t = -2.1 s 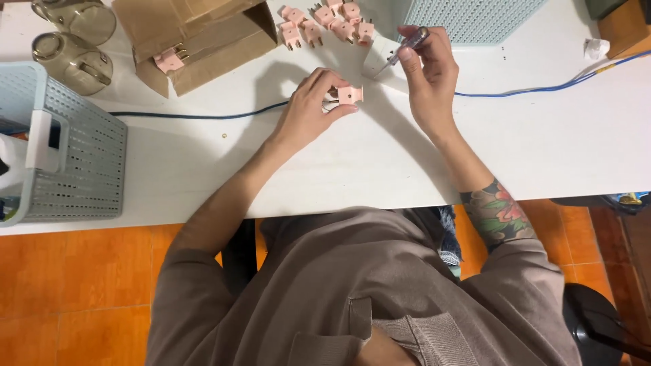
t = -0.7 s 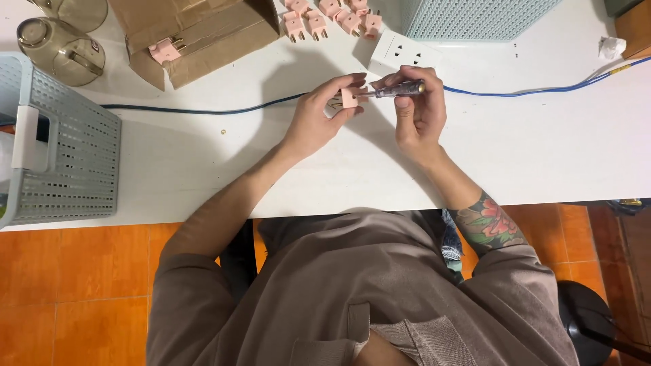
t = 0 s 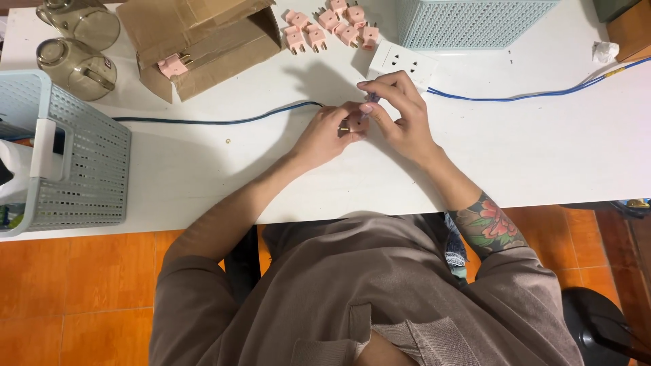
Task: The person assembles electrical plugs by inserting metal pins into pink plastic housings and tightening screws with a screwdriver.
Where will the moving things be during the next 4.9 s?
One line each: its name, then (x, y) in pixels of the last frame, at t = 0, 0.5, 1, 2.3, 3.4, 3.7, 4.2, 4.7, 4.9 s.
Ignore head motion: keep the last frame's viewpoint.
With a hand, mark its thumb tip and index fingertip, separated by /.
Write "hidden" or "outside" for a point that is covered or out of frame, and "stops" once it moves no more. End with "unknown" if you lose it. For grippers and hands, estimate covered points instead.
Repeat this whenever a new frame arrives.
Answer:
clear-handled screwdriver: (369, 103) (366, 106) (361, 111) (362, 107) (362, 111) (361, 109) (361, 109) (401, 83) (407, 77)
left hand: (367, 133)/(365, 111) (362, 138)/(362, 111) (363, 137)/(359, 113) (343, 131)/(357, 105) (361, 139)/(349, 119) (360, 136)/(352, 116) (359, 138)/(352, 119) (352, 115)/(353, 112) (348, 110)/(354, 105)
right hand: (364, 103)/(361, 82) (362, 107)/(358, 90) (363, 108)/(355, 102) (359, 109)/(353, 94) (367, 107)/(354, 89) (363, 108)/(355, 87) (357, 112)/(350, 92) (416, 74)/(426, 48) (414, 69)/(424, 34)

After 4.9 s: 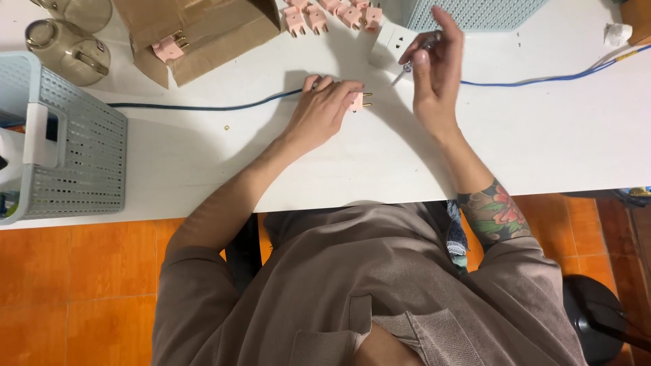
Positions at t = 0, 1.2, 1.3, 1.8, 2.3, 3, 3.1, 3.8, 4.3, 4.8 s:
clear-handled screwdriver: (414, 60) (390, 96) (384, 103) (392, 95) (395, 85) (388, 82) (384, 83) (376, 89) stops
pink plug housing base: (355, 103) (343, 90) (349, 95) (354, 87) (347, 89) (355, 117) stops
pink plug cover: (356, 101) (344, 87) (350, 92) (357, 82) (375, 81) stops
brass plug pin: hidden (355, 78) (356, 78) (359, 78) (362, 79) (370, 112) stops
left hand: (351, 96)/(357, 91) (335, 71)/(340, 69) (343, 78)/(346, 71) (355, 91)/(365, 72) (359, 99)/(358, 75) (365, 130)/(363, 110) (364, 129)/(360, 109) (363, 125)/(353, 119) stops
right hand: (421, 51)/(433, 14) (358, 102)/(362, 68) (352, 113)/(351, 81) (359, 97)/(363, 75) (378, 78)/(381, 90) (391, 71)/(387, 55) (385, 75)/(381, 60) (372, 88)/(371, 72) (367, 94)/(371, 76) (366, 93)/(372, 76)

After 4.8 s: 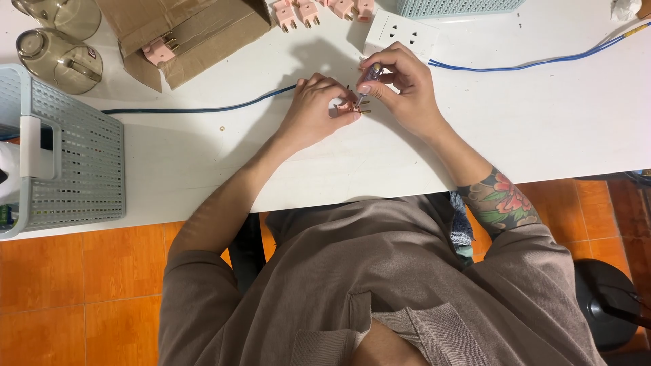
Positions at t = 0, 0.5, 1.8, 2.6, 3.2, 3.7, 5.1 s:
clear-handled screwdriver: (368, 81) (370, 82) (372, 55) (357, 72) stops
dark blue cable: (201, 110) (201, 110) (198, 111) (208, 114) (215, 115) (209, 116) (203, 120)
brass plug pin: (363, 103) (364, 103) (363, 103) (363, 103) (360, 102) (351, 93) (363, 73)
left hand: (358, 116)/(348, 111) (358, 115)/(352, 107) (314, 75)/(298, 89) (336, 86)/(326, 97) (348, 121)/(334, 102) (343, 102)/(333, 93) (332, 74)/(318, 90)
right hand: (360, 85)/(365, 67) (361, 86)/(361, 59) (376, 61)/(386, 50) (373, 79)/(364, 66) (363, 106)/(364, 98) (363, 93)/(361, 94) (363, 78)/(361, 70)

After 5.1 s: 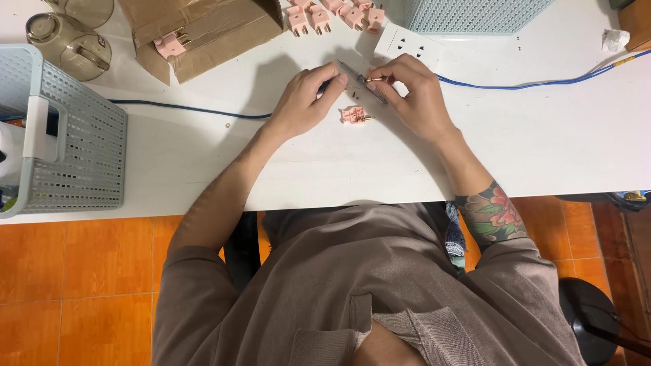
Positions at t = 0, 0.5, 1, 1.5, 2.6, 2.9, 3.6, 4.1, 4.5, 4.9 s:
clear-handled screwdriver: (363, 80) (363, 80) (363, 80) (363, 80) (363, 80) (363, 80) (363, 80) (363, 80) (361, 82) (393, 71)
brass plug pin: (372, 79) (370, 82) (367, 89) (359, 106) (363, 107) stops
left hand: (343, 78)/(327, 93) (347, 86)/(329, 100) (346, 91)/(329, 103) (349, 124)/(349, 100) (349, 119)/(352, 109) stops
right hand: (371, 84)/(370, 76) (369, 86)/(369, 80) (366, 93)/(362, 86) (361, 108)/(364, 102) (369, 108)/(368, 105) (369, 109)/(367, 104) (366, 110)/(365, 104) (370, 104)/(370, 98) (381, 99)/(380, 81) (403, 64)/(403, 52)

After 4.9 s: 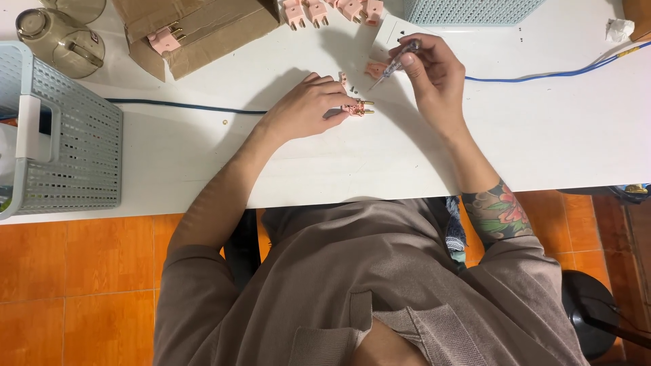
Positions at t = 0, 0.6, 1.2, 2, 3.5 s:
clear-handled screwdriver: (393, 65) (379, 79) (369, 81) stops
right hand: (402, 58)/(402, 45) (386, 71)/(386, 58) (365, 78)/(367, 63) (367, 80)/(369, 68) (373, 79)/(365, 61)

